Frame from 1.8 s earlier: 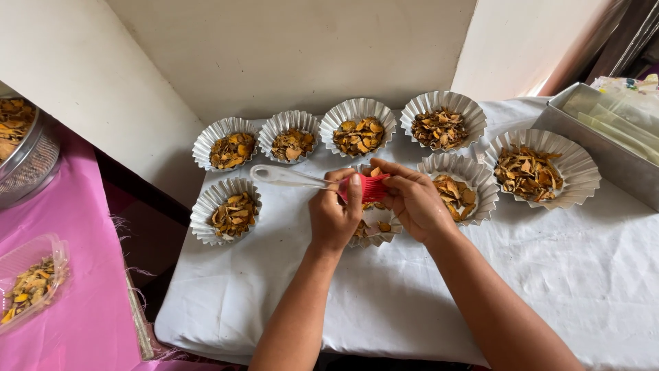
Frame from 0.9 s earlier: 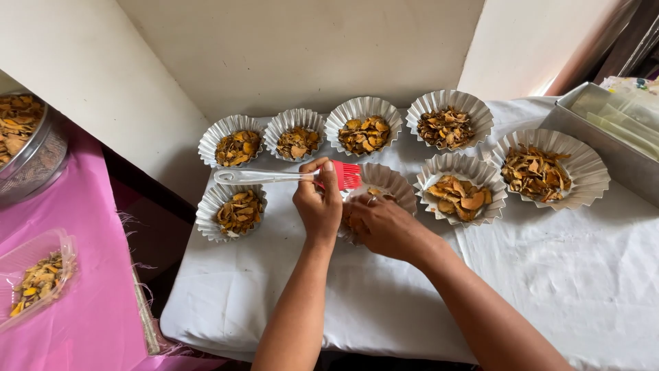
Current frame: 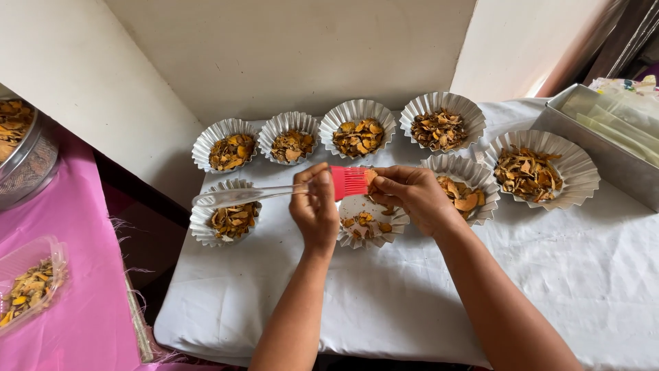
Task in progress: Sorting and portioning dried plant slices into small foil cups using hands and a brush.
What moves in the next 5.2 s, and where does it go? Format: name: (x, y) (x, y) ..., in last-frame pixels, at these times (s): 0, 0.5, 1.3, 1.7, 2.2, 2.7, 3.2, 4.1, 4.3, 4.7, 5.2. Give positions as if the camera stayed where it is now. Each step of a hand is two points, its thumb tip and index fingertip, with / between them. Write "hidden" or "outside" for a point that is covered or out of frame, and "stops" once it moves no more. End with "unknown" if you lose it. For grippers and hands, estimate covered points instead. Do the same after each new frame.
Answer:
dried orange slice: (371, 177) (369, 178) (465, 181) hidden hidden hidden hidden hidden hidden hidden hidden
right hand: (374, 181)/(371, 175) (376, 180)/(370, 174) (466, 177)/(467, 174) (374, 213)/(378, 191) (375, 219)/(374, 212) (373, 181)/(370, 177) (378, 179)/(374, 176) (379, 228)/(379, 218) (380, 222)/(383, 222) (375, 211)/(372, 208) (378, 183)/(375, 173)

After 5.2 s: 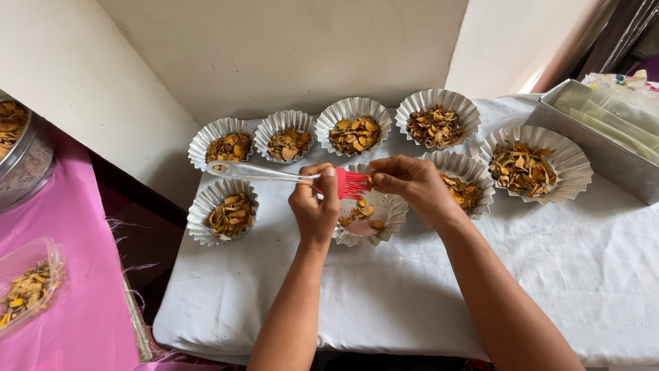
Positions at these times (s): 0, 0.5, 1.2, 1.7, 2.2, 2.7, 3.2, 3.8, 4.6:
red silicone brush with clear handle: (290, 177) (288, 181) (314, 171) (335, 172) (275, 172) (280, 173) (291, 181) (319, 173) (334, 165)
left hand: (330, 172)/(331, 169) (332, 173)/(335, 171) (351, 179)/(350, 180) (373, 184)/(358, 196) (317, 163)/(314, 159) (321, 164)/(317, 160) (333, 170)/(331, 165) (352, 181)/(353, 185) (347, 179)/(340, 184)
right hand: (375, 178)/(372, 168) (378, 173)/(375, 158) (464, 175)/(450, 165) (421, 170)/(420, 158) (339, 222)/(356, 188) (362, 203)/(360, 199) (371, 178)/(366, 172) (442, 172)/(436, 167) (387, 197)/(388, 197)

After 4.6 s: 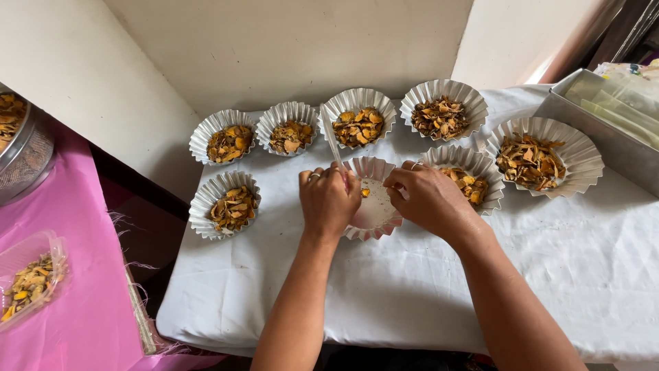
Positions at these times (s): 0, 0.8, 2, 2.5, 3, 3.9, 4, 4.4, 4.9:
red silicone brush with clear handle: (338, 160) (322, 159) (281, 170) (320, 164) (330, 166) (333, 169) (342, 172) stops
dried orange slice: (366, 192) hidden (378, 163) hidden hidden hidden hidden hidden hidden
left hand: (351, 174)/(344, 179) (342, 166)/(339, 167) (327, 161)/(328, 158) (361, 172)/(359, 170) (364, 179)/(357, 185) (368, 180)/(363, 176) (370, 184)/(363, 181) (376, 182)/(368, 185) (367, 182)/(359, 182)
right hand: (392, 193)/(393, 192) (372, 197)/(374, 199) (380, 161)/(376, 157) (434, 169)/(436, 164) (399, 177)/(397, 177) (379, 244)/(377, 244) (378, 246)/(377, 245) (382, 248)/(379, 247) (381, 250)/(380, 252)

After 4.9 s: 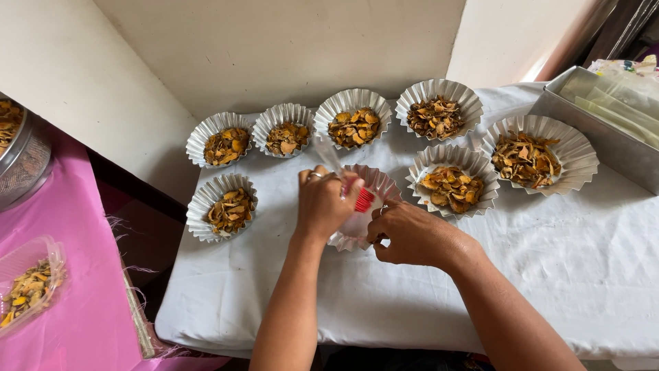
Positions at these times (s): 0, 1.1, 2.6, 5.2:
red silicone brush with clear handle: (341, 175) (266, 159) (260, 162) (237, 188)
left hand: (362, 182)/(354, 182) (306, 155)/(303, 151) (306, 154)/(309, 153) (247, 162)/(243, 138)
right hand: (377, 249)/(376, 251) (366, 201)/(365, 198) (373, 169)/(375, 172) unknown

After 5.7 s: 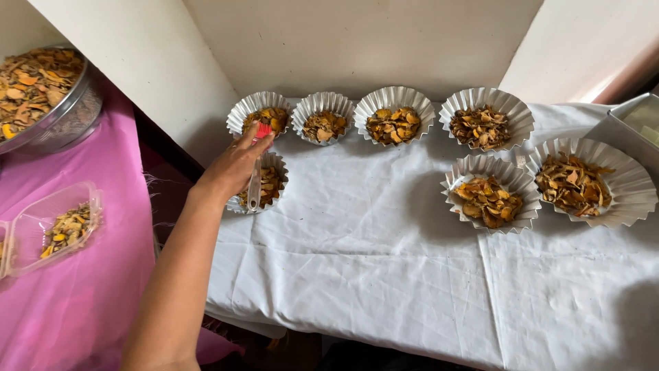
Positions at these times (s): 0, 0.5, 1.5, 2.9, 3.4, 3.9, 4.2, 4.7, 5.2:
medium fluted foil cup of orange slices: (490, 194) (490, 194) (490, 194) (495, 202) (439, 185) (443, 185) (472, 187) stops
large fluted foil cup of dried slices: (589, 182) (589, 182) (604, 192) (336, 192) stops
small clear plastic bag: hidden hidden hidden hidden hidden outside (508, 226) (468, 209) (516, 179)
left hand: (255, 168)/(273, 138) (237, 166)/(264, 123) (292, 257)/(302, 222) (474, 249)/(489, 217) (420, 217)/(429, 200) (437, 209)/(441, 195) (461, 237)/(450, 178) (470, 236)/(447, 176) (432, 186)/(432, 169)

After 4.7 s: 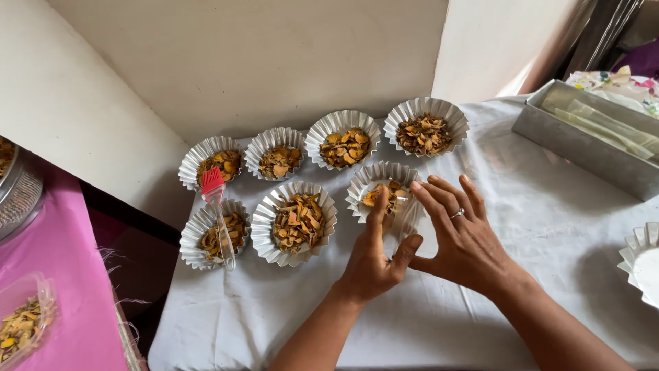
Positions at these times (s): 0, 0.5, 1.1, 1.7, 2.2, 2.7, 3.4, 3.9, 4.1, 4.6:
small clear plastic bag: (408, 216) (446, 178) (442, 180) (437, 183) (437, 185) (435, 187) (422, 192) (420, 189) (422, 189) (455, 171)
handful of dried slices: hidden hidden hidden hidden (396, 197) (396, 183) (397, 185) (397, 179) (422, 200) (457, 183)
left hand: (415, 242)/(382, 190) (375, 200)/(372, 184) (404, 225)/(392, 188) (401, 220)/(398, 191) (396, 203)/(395, 194) (399, 190)/(402, 174) (406, 189)/(410, 164) (394, 183)/(407, 151) (390, 179)/(410, 150) (399, 207)/(403, 184)
right hand: (408, 249)/(416, 187) (438, 204)/(455, 149) (429, 206)/(444, 146) (429, 211)/(439, 150) (430, 213)/(435, 156) (430, 215)/(436, 154) (419, 225)/(428, 160) (412, 222)/(427, 159) (410, 221)/(430, 156) (430, 204)/(477, 142)

